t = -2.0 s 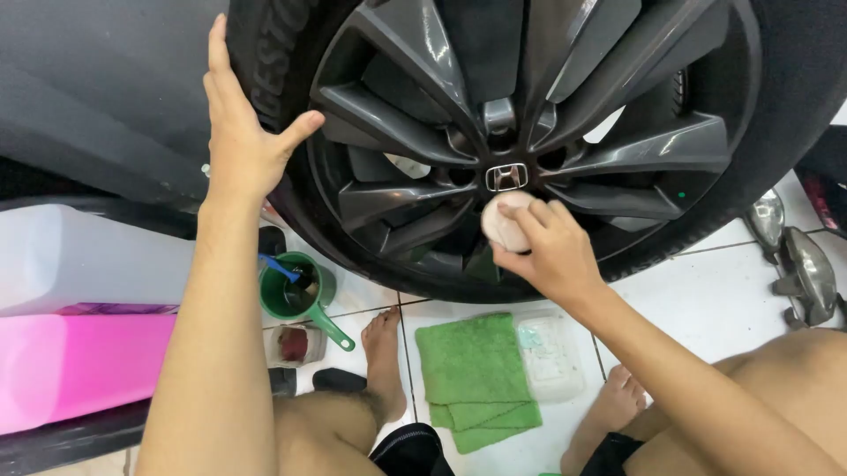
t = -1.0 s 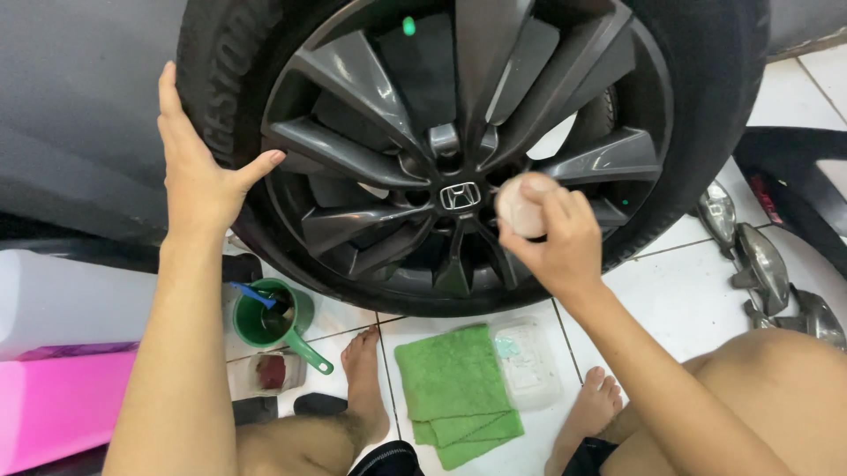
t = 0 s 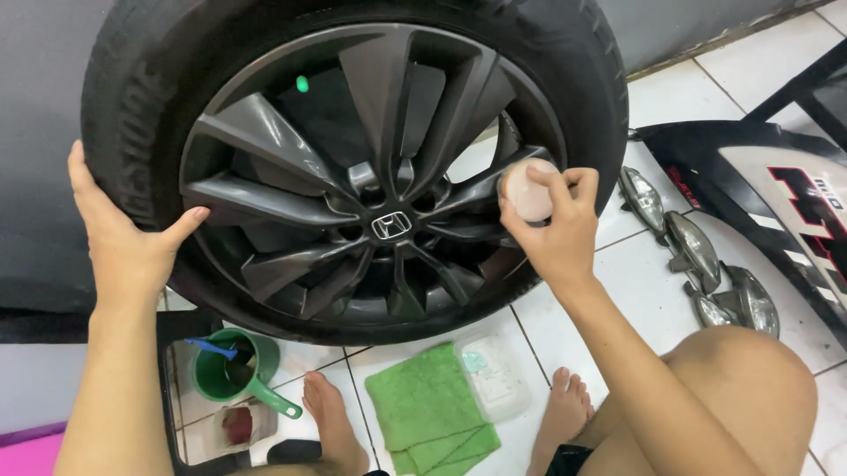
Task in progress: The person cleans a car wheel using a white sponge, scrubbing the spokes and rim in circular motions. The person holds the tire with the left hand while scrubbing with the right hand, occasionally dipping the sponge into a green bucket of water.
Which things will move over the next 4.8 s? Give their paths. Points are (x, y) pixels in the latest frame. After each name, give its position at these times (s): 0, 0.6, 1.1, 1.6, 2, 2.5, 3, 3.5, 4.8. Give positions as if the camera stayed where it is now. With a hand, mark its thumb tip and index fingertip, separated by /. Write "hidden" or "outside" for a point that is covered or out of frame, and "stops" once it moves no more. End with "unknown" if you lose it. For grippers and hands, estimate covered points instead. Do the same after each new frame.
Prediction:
round white sponge applicator: (531, 189) (532, 199) (528, 204) (506, 220) (497, 201) (468, 189) (456, 200) (436, 223) (391, 242)
right hand: (505, 204)/(530, 176) (506, 209)/(541, 182) (502, 217)/(538, 189) (480, 236)/(505, 204) (473, 218)/(498, 193) (446, 204)/(467, 177) (439, 218)/(456, 190) (421, 247)/(435, 216) (388, 259)/(388, 238)

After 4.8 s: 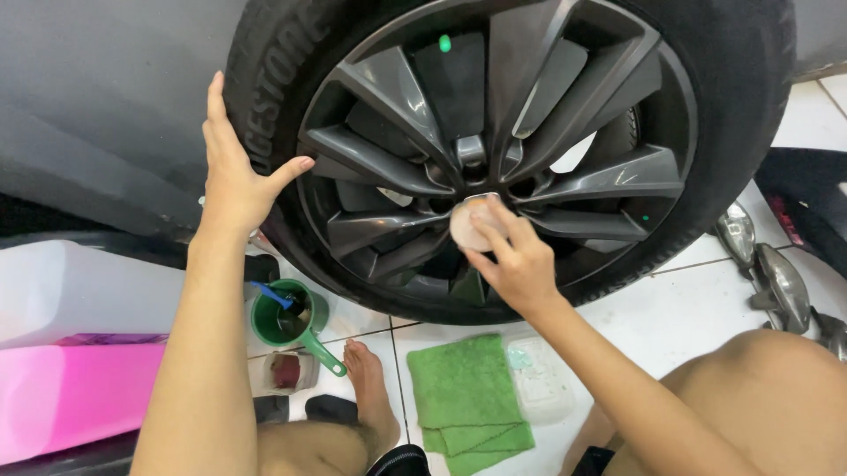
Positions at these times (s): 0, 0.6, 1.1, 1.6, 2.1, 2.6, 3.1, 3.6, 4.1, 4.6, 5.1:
round white sponge applicator: (476, 225) (479, 207) (502, 204) (547, 163) (523, 190) (561, 133) (611, 127) (619, 130) (670, 120) (666, 148) (634, 178)
right hand: (469, 242)/(476, 220) (470, 220)/(477, 203) (493, 216)/(499, 205) (525, 180)/(546, 155) (510, 213)/(515, 187) (546, 169)/(550, 122) (572, 148)/(617, 118) (588, 150)/(624, 123) (626, 140)/(678, 113) (624, 163)/(676, 142) (600, 193)/(640, 170)

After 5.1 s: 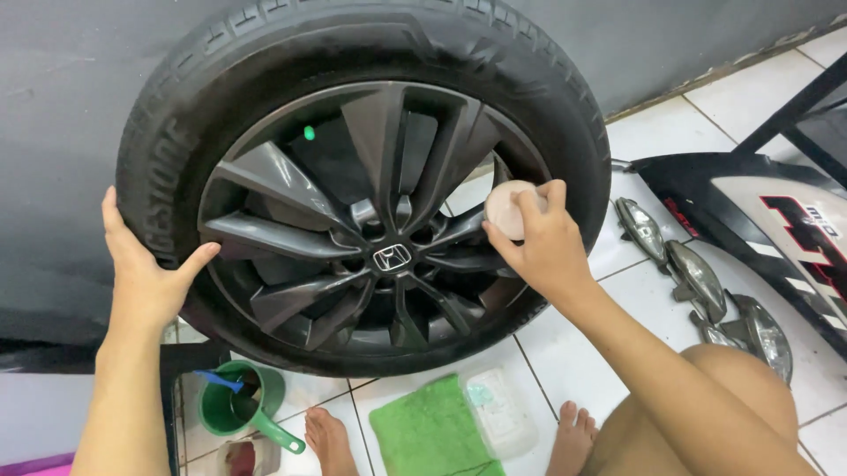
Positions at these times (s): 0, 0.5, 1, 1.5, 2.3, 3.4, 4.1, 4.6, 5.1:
round white sponge applicator: (513, 209) (477, 227) (460, 228) (467, 220) (417, 269) (373, 257) (357, 234) (352, 224) (301, 189)
right hand: (488, 227)/(517, 201) (460, 250)/(476, 217) (447, 249)/(459, 224) (450, 240)/(463, 212) (410, 290)/(411, 265) (369, 276)/(364, 249) (348, 258)/(349, 223) (344, 253)/(348, 218) (295, 217)/(287, 181)

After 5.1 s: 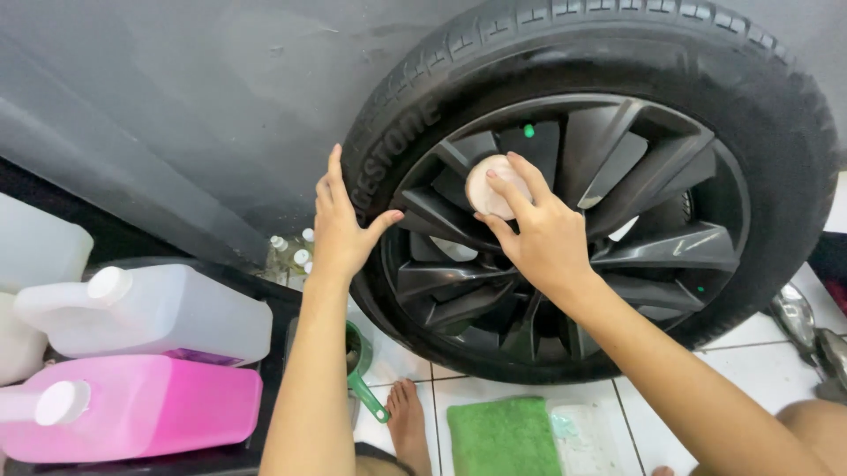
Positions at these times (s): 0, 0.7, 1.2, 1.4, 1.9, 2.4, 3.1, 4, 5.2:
round white sponge applicator: (498, 188) (527, 253) (529, 249) (525, 224) (582, 190) (560, 197) (496, 149) (487, 167) (441, 212)
left hand: (403, 212)/(330, 147) (403, 211)/(332, 146) (403, 210)/(334, 145) (404, 211)/(334, 145) (402, 214)/(331, 147) (403, 213)/(331, 147) (403, 214)/(332, 147) (403, 213)/(333, 147) (403, 242)/(335, 146)
right hand: (481, 211)/(490, 178) (509, 270)/(521, 241) (515, 270)/(527, 237) (506, 244)/(528, 215) (560, 211)/(577, 179) (539, 220)/(558, 190) (468, 169)/(503, 138) (460, 183)/(488, 161) (425, 229)/(440, 205)

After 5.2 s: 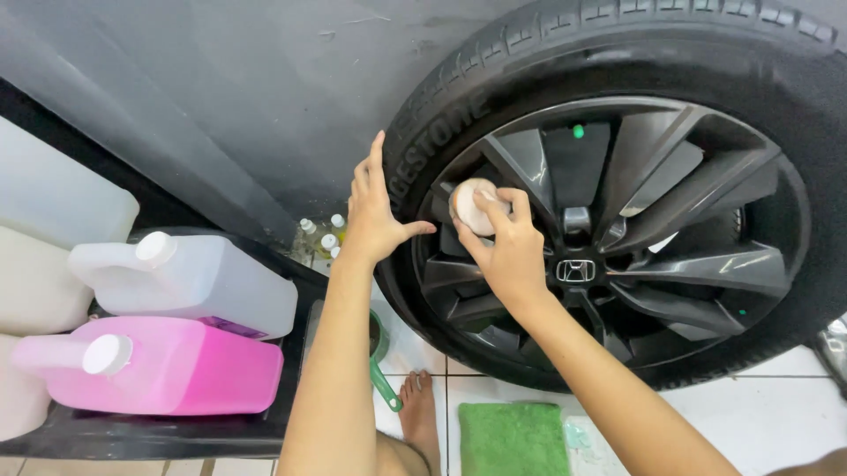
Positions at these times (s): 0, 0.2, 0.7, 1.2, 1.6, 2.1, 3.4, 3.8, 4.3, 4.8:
round white sponge applicator: (476, 206) (471, 203) (517, 246) (500, 236) (466, 205) (462, 191) (459, 246) (447, 241) (440, 261) (445, 260)
left hand: (436, 234)/(376, 135) (438, 231)/(378, 134) (396, 175)/(380, 138) stops
right hand: (459, 222)/(476, 199) (450, 218)/(469, 196) (497, 264)/(511, 237) (490, 259)/(494, 230) (448, 225)/(458, 194) (445, 208)/(457, 182) (452, 264)/(451, 244) (437, 258)/(440, 235) (429, 284)/(435, 257) (429, 276)/(444, 253)

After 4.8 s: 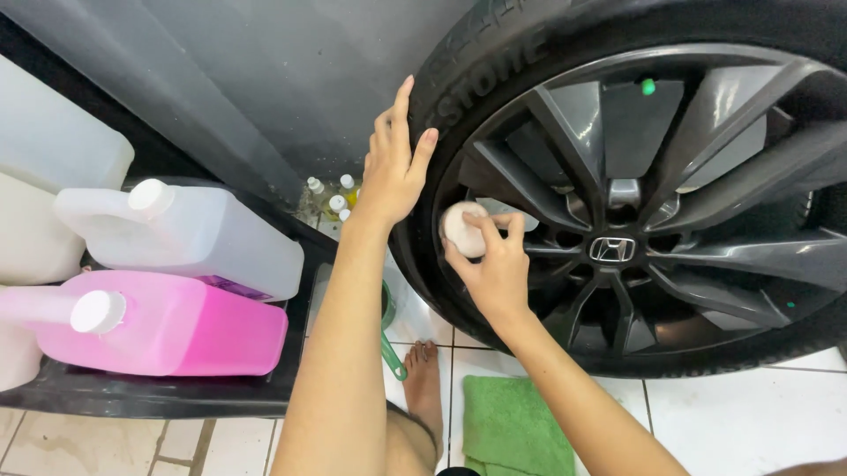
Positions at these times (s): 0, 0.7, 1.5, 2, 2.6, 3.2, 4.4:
round white sponge applicator: (467, 229) (494, 248) (477, 252) (478, 255) (479, 285) (467, 296) (608, 301)
right hand: (448, 245)/(466, 222) (473, 267)/(488, 240) (460, 276)/(471, 244) (460, 271)/(477, 247) (463, 303)/(477, 281) (452, 314)/(467, 293) (582, 310)/(614, 298)

